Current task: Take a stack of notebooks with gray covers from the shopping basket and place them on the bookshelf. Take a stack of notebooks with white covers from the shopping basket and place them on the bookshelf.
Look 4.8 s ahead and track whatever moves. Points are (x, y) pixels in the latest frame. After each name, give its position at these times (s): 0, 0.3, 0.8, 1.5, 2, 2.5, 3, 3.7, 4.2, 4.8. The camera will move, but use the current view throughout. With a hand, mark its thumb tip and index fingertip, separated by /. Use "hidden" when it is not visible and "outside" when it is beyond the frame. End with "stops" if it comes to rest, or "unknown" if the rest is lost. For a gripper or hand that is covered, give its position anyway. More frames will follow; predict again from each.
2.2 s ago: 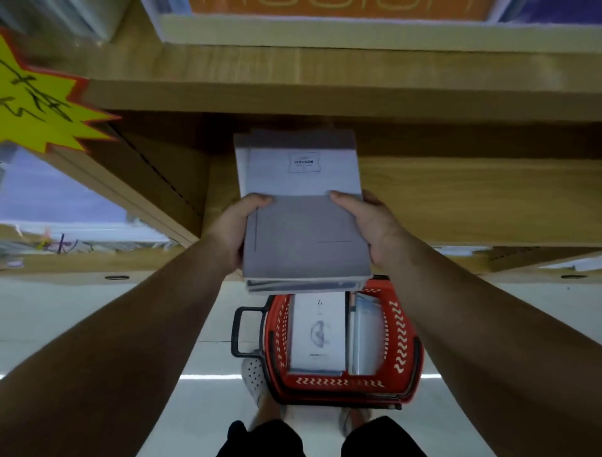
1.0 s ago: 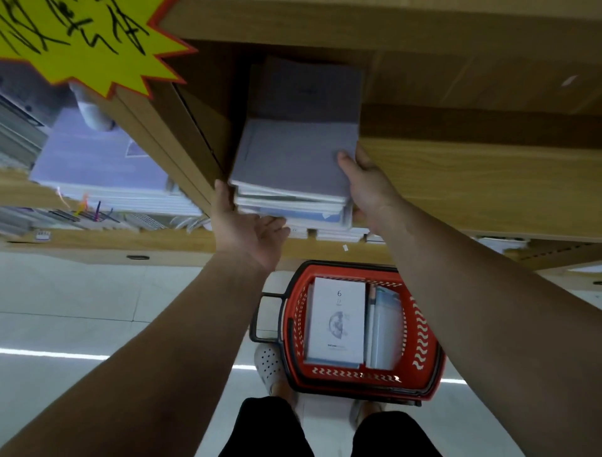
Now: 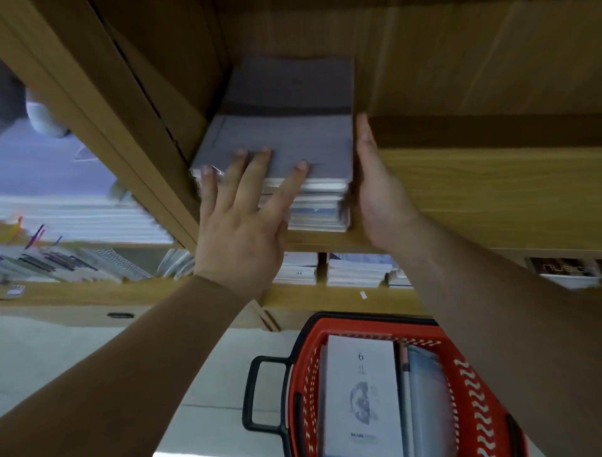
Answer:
stack of gray notebooks: (280, 137) (284, 133) (274, 132) (274, 128) (276, 130) (275, 127) (244, 179) stops
left hand: (276, 207)/(290, 159) (268, 216)/(284, 151) (305, 204)/(313, 148) (302, 209)/(315, 151) (296, 214)/(304, 151) (297, 228)/(308, 159) (361, 378)/(348, 341) (355, 404)/(323, 363) (350, 392)/(324, 358) (347, 397)/(323, 365)
right hand: (357, 137)/(357, 115) (328, 120)/(319, 133) (335, 104)/(318, 124) (395, 129)/(331, 140) (330, 133)/(309, 142) (357, 136)/(328, 147) (396, 342)/(397, 327) (364, 391)/(388, 366) (367, 391)/(396, 361) (368, 398)/(395, 364)

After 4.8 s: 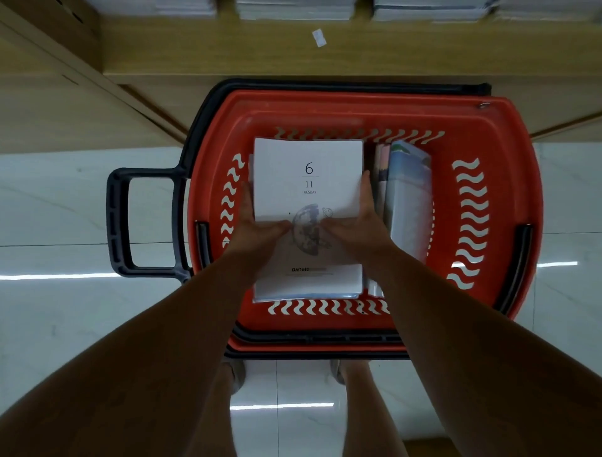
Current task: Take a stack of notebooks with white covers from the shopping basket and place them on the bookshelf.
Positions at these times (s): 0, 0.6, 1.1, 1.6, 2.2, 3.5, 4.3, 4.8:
left hand: (290, 222)/(254, 182) (295, 219)/(265, 196) (284, 206)/(287, 202) (297, 230)/(280, 174) unknown
right hand: (322, 220)/(367, 174) (322, 221)/(363, 175) (326, 220)/(363, 177) (337, 221)/(351, 178) (578, 247)/outside unknown

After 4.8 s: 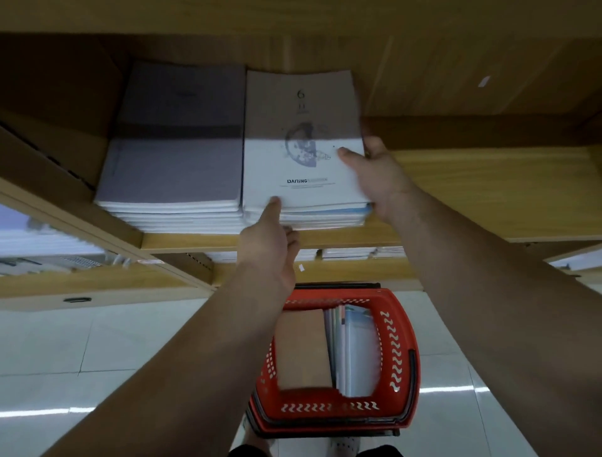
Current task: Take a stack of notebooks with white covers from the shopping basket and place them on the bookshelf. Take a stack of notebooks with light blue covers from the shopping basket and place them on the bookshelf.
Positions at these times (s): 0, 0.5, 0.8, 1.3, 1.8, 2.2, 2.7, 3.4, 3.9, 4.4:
stack of white notebooks with a moon print: (304, 146) (305, 146) (306, 149) (306, 148) (305, 149) (303, 149) (301, 171) stops
left hand: (282, 199)/(289, 212) (279, 213)/(284, 225) (289, 222)/(296, 220) (307, 214)/(306, 152) (299, 226)/(303, 159) (281, 222)/(289, 157) (218, 223)/(198, 165) (308, 340)/(305, 318) (356, 342)/(344, 327) (358, 347)/(342, 327)
right hand: (338, 149)/(345, 143) (375, 164)/(340, 168) (353, 156)/(351, 151) (347, 136)/(338, 146) (336, 199)/(377, 161) (314, 227)/(364, 155) (261, 223)/(260, 165) (363, 333)/(372, 300) (366, 341)/(369, 332) (359, 337)/(374, 328)

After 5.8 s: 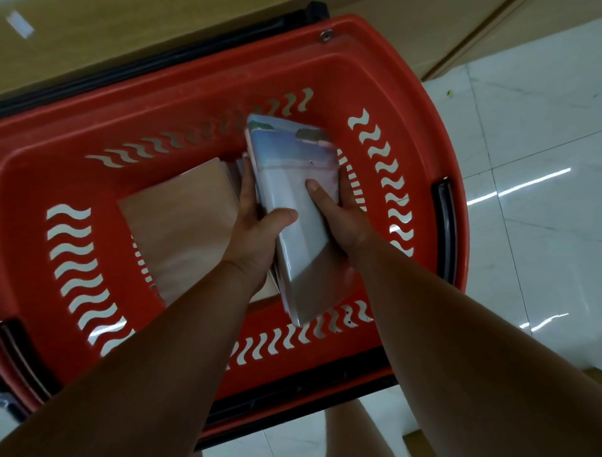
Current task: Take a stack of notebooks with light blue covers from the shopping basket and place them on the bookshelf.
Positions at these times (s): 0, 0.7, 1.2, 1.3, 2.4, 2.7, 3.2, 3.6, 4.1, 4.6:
stack of light blue notebooks: (300, 217) (213, 241) (221, 230) (223, 231) hidden hidden hidden hidden hidden hidden
left hand: (298, 210)/(260, 163) (184, 250)/(191, 209) (172, 239)/(186, 223) (173, 239)/(188, 226) unknown
right hand: (306, 178)/(340, 163) (191, 215)/(278, 162) (239, 205)/(283, 158) (243, 207)/(278, 175) unknown

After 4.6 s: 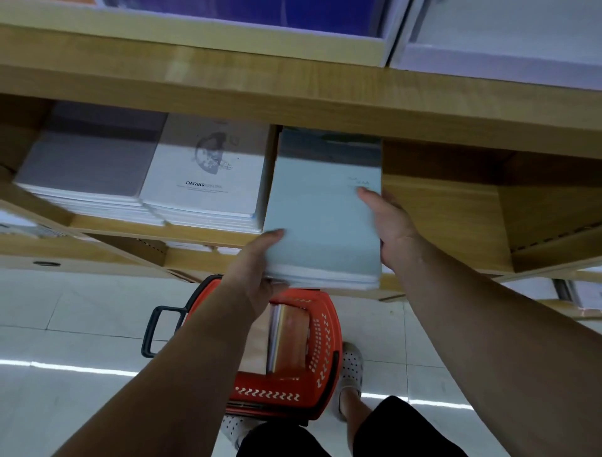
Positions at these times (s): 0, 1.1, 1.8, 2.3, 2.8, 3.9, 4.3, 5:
stack of light blue notebooks: (326, 207) (319, 178) (318, 173) (322, 168) (323, 167) (317, 166) stops
left hand: (288, 234)/(290, 236) (270, 205)/(292, 203) (235, 196)/(284, 199) (227, 232)/(266, 251) (223, 216)/(250, 247) (270, 218)/(270, 224) (265, 205)/(270, 212) (249, 224)/(232, 206)
right hand: (352, 191)/(353, 186) (345, 198)/(356, 182) (321, 236)/(369, 180) (336, 249)/(382, 206) (336, 251)/(385, 220) (351, 195)/(350, 179) (340, 170)/(344, 173) (294, 238)/(320, 182)

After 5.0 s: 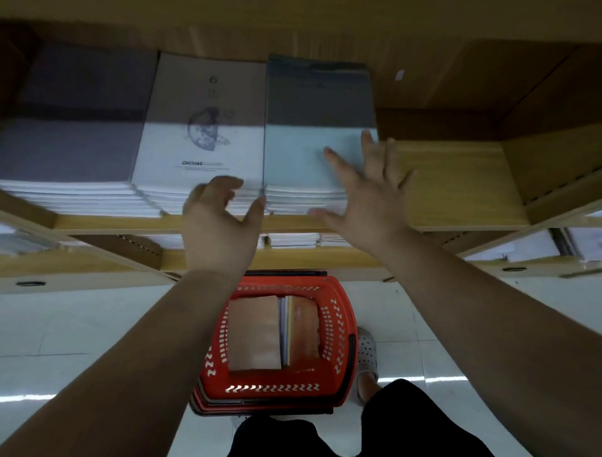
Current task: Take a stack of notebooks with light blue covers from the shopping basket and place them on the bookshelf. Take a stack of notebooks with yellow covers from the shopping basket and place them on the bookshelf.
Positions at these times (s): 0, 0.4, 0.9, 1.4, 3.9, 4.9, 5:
left hand: (260, 196)/(238, 180) (249, 191)/(246, 142) (227, 263)/(212, 226) (249, 354)/(241, 326) (299, 323)/(285, 309) (302, 322)/(287, 296) (300, 321)/(287, 297)
right hand: (309, 209)/(329, 146) (304, 198)/(318, 147) (312, 255)/(344, 204) (286, 343)/(298, 323) (298, 327)/(312, 323) (312, 313)/(320, 309) (312, 311)/(321, 305)

